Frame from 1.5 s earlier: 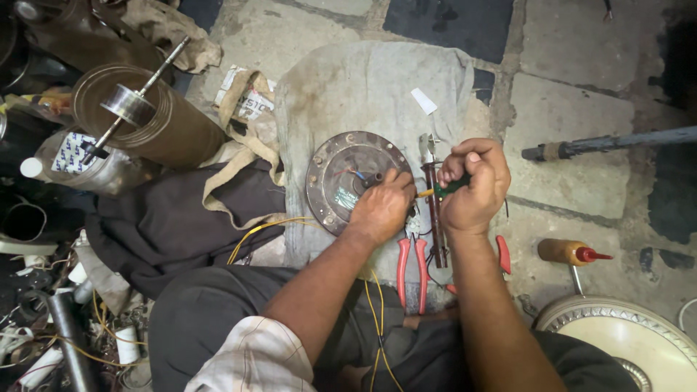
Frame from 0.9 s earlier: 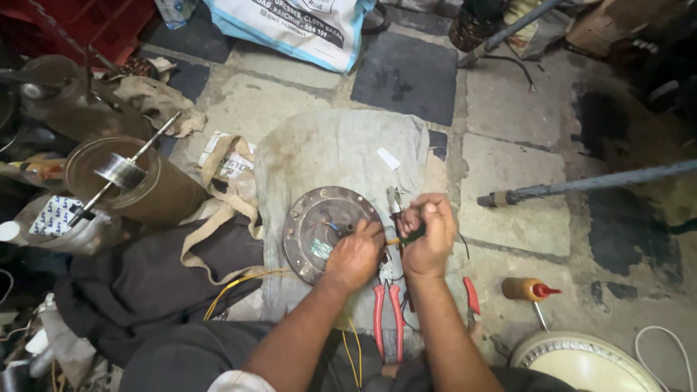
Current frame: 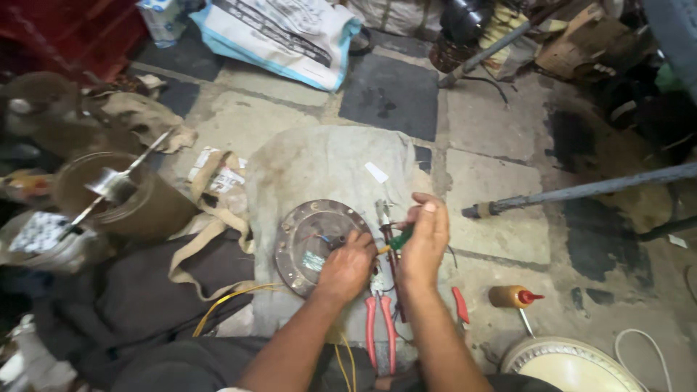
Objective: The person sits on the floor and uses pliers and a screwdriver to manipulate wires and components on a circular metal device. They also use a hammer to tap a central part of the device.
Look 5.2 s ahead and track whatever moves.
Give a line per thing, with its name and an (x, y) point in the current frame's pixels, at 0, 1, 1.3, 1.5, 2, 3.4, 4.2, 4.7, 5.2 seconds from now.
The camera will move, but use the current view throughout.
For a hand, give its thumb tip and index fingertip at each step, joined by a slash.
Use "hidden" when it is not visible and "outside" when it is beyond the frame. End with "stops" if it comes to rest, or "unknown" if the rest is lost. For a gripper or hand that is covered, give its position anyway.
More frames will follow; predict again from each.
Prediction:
green-handled screwdriver: (399, 242) (399, 252) (400, 251) (402, 250) (461, 267) (473, 258) (421, 267) (413, 264) (408, 256)
left hand: (372, 260)/(370, 257) (365, 264)/(374, 257) (362, 268)/(380, 235) (362, 267)/(381, 237) (375, 260)/(373, 254) (304, 297)/(269, 287) (304, 250)/(283, 236) (370, 259)/(373, 250) (374, 258)/(372, 252)
right hand: (431, 205)/(414, 198) (403, 239)/(415, 233) (405, 257)/(396, 228) (401, 257)/(403, 229) (475, 272)/(482, 259) (488, 263)/(503, 252) (431, 270)/(440, 258) (429, 273)/(432, 258) (421, 264)/(425, 251)

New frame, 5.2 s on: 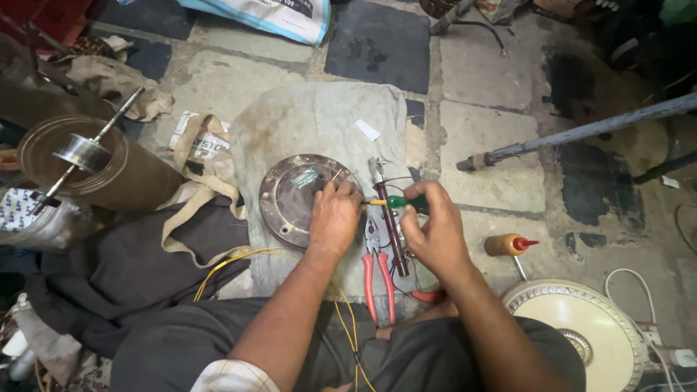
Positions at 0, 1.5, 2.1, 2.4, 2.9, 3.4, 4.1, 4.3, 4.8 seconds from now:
green-handled screwdriver: (396, 201) (396, 195) (389, 194) (389, 191) (385, 192) (393, 189) (391, 196) (396, 191) (379, 188)
right hand: (410, 208)/(414, 195) (414, 176)/(406, 179) (425, 159)/(409, 180) (425, 156)/(412, 178) (422, 158)/(403, 168) (412, 158)/(390, 164) (426, 154)/(403, 162) (434, 142)/(409, 161) (391, 191)/(379, 181)

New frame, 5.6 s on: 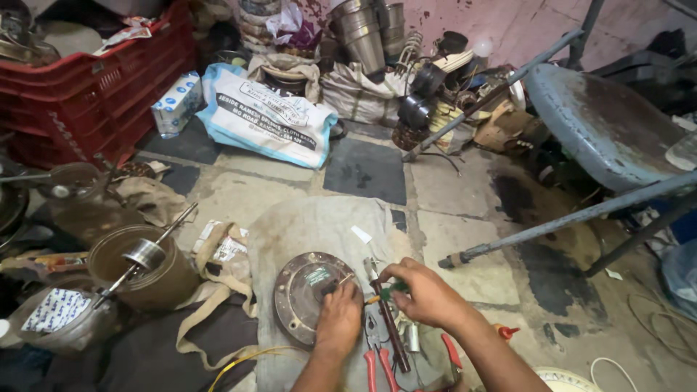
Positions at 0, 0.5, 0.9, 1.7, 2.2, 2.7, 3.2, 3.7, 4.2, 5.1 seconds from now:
green-handled screwdriver: (387, 294) (384, 290) (444, 287) (439, 287) (422, 294) (402, 303) (390, 311) (386, 314) (378, 310) (376, 305)
left hand: (354, 307)/(358, 297) (353, 305)/(357, 295) (363, 298)/(359, 284) (294, 336)/(256, 330) (273, 304)/(248, 290) (265, 303)/(257, 294) (340, 325)/(354, 302) (346, 318)/(348, 314) (349, 320)/(347, 319) (348, 320)/(340, 312)
right hand: (395, 296)/(383, 283) (388, 285)/(390, 279) (454, 294)/(456, 283) (452, 293)/(461, 280) (439, 289)/(450, 278) (416, 309)/(422, 298) (402, 311)/(408, 298) (392, 314)/(402, 303) (373, 311)/(382, 293) (379, 303)/(383, 286)

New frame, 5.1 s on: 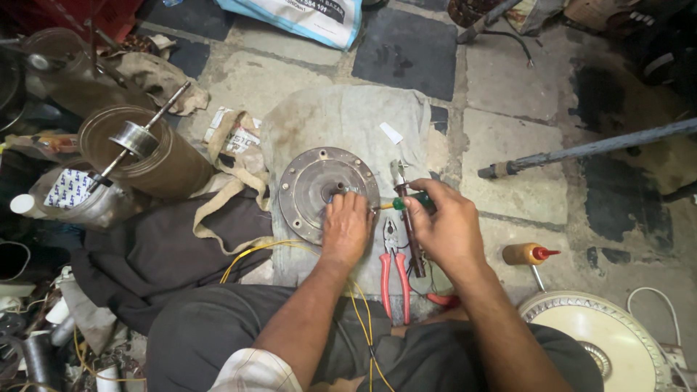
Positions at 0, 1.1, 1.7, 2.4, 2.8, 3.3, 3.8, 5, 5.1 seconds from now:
green-handled screwdriver: (402, 203) (398, 195) (404, 202) (400, 196) (401, 199) (405, 195) (392, 195) (476, 201) (490, 213)
left hand: (372, 216)/(364, 207) (369, 214)/(368, 207) (369, 217)/(368, 214) (374, 214)/(377, 212) (374, 214)/(376, 211) (375, 211)/(376, 209) (372, 209)/(373, 203) stops
right hand: (406, 201)/(413, 184) (425, 166)/(417, 153) (438, 174)/(414, 179) (426, 169)/(414, 159) (437, 170)/(414, 172) (438, 166)/(410, 177) (400, 203)/(387, 189) (488, 209)/(493, 193) (505, 221)/(507, 210)

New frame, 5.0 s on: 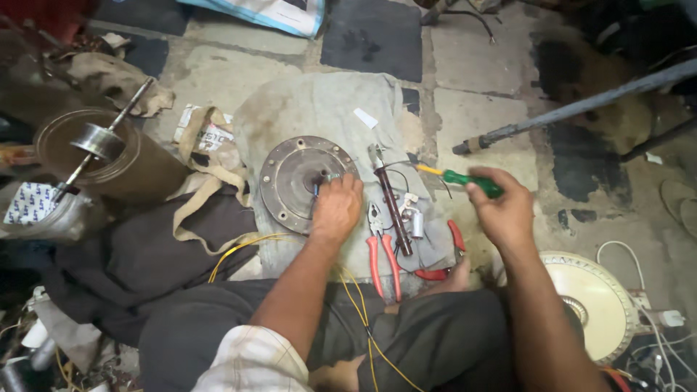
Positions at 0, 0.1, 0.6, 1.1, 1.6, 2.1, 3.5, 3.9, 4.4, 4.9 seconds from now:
green-handled screwdriver: (455, 177) (468, 188) (427, 200) stops
heavy metal hammer: (36, 386) (36, 386) (36, 386) (36, 386) (36, 386) (36, 386) (36, 386) outside outside outside
left hand: (355, 195)/(354, 191) (362, 197)/(355, 192) (381, 225)/(387, 211) (304, 199)/(262, 159) (305, 204)/(299, 190) (307, 200)/(304, 201) (256, 184)/(223, 167) outside outside outside
right hand: (467, 184)/(471, 168) (484, 194)/(485, 184) (445, 213)/(447, 203) (426, 209)/(429, 198) (415, 223)/(415, 212) (370, 220)/(371, 210) (363, 242)/(372, 233) (362, 238)/(366, 228) (374, 241)/(374, 228) (344, 296)/(339, 267)

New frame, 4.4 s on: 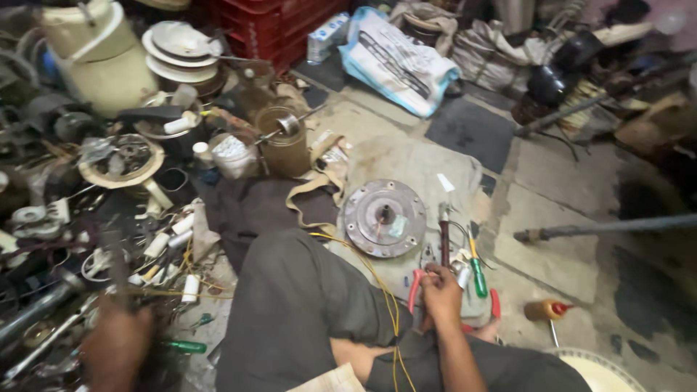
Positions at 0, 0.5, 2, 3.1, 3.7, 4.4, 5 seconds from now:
round metal fan motor: (383, 218) (383, 218) (399, 221) (411, 216) (411, 218) (412, 221) (407, 218)
heavy metal hammer: (123, 299) (197, 339) (479, 234) (542, 231) (521, 210) (445, 210) (453, 201)
left hand: (146, 314)/(112, 315) (138, 282)/(121, 280) (416, 211)/(402, 178) (430, 205)/(410, 172) (432, 210)/(414, 174) (413, 213)/(413, 180) (430, 212)/(413, 174)
right hand: (426, 277)/(428, 268) (403, 281)/(405, 262) (453, 256)/(459, 252) (505, 249)/(495, 254) (484, 233)/(489, 229) (446, 239)/(455, 241) (455, 231)/(459, 232)

